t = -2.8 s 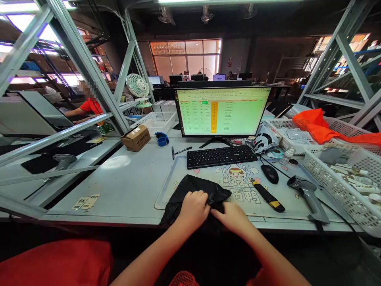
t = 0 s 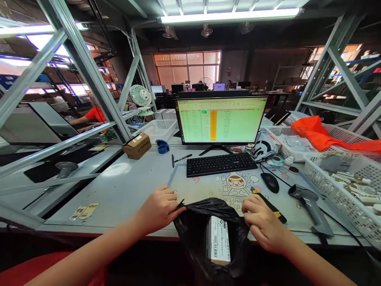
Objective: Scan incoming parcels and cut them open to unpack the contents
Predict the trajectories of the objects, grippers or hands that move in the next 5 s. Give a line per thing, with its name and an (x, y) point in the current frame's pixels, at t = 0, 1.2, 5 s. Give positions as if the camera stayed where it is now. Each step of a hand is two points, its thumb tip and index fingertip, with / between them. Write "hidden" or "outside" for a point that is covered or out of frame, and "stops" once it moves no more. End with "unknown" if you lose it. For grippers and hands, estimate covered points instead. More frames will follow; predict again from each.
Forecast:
black plastic mailer bag: (208, 234) (196, 228) (196, 246)
flat cardboard box with white label: (218, 240) (206, 220) (217, 201)
left hand: (185, 205)/(172, 212) (187, 216)/(189, 221) (172, 251)/(175, 240)
right hand: (251, 222)/(252, 229) (206, 224)/(205, 211) (238, 216)/(237, 197)

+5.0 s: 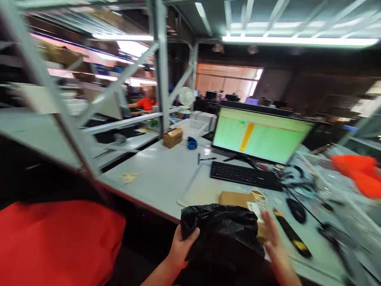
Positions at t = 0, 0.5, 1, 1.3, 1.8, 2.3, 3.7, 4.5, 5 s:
black and yellow utility knife: (292, 234) (292, 234) (292, 234) (292, 234) (290, 238) (256, 259) (283, 268) (219, 222) (240, 204)
flat cardboard box with white label: (241, 205) (244, 209) (245, 215) (238, 210) (238, 212) (238, 210) (214, 197) (201, 191) (200, 192)
left hand: (201, 228)/(201, 222) (236, 218)/(236, 203) (229, 214)/(223, 195) (228, 228)/(221, 202) (229, 231)/(233, 216) (230, 230)/(235, 215) (202, 211)/(204, 200) (198, 210)/(200, 199) (198, 212)/(200, 200)

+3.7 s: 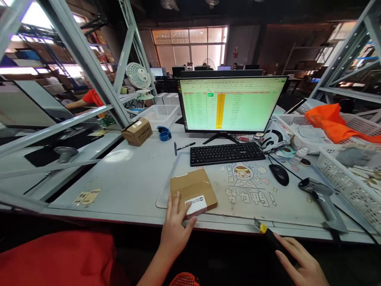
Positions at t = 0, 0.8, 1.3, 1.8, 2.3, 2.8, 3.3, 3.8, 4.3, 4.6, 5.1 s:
black and yellow utility knife: (273, 240) (203, 219) (223, 192) (217, 209) (203, 207) (231, 198) (277, 197) stops
flat cardboard box with white label: (193, 193) (176, 192) (176, 193) (200, 202) (201, 203) (203, 204) (206, 205) (206, 210) (201, 206) (202, 209) (203, 212)
left hand: (183, 213)/(183, 200) (178, 214)/(178, 200) (178, 216)/(179, 202) (192, 227)/(187, 210) (199, 231)/(196, 218) (198, 231)/(195, 218) (209, 196)/(214, 181) (218, 188)/(221, 185) (194, 173)/(193, 170) (194, 174)/(195, 173) (207, 231)/(205, 213)
right hand: (280, 255)/(274, 235) (210, 224)/(202, 213) (227, 197)/(223, 188) (222, 215)/(217, 205) (204, 209)/(199, 210) (236, 198)/(234, 195) (246, 197)/(247, 189) (224, 205)/(223, 195) (215, 206)/(209, 193) (221, 233)/(221, 225) (233, 251)/(225, 242)

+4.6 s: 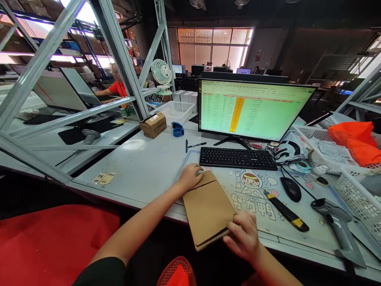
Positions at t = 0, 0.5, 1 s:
left hand: (203, 173)/(204, 172) (211, 231)/(210, 213) (191, 219)/(186, 219)
right hand: (226, 237)/(226, 229) (235, 257)/(227, 246) (226, 240)/(225, 243)

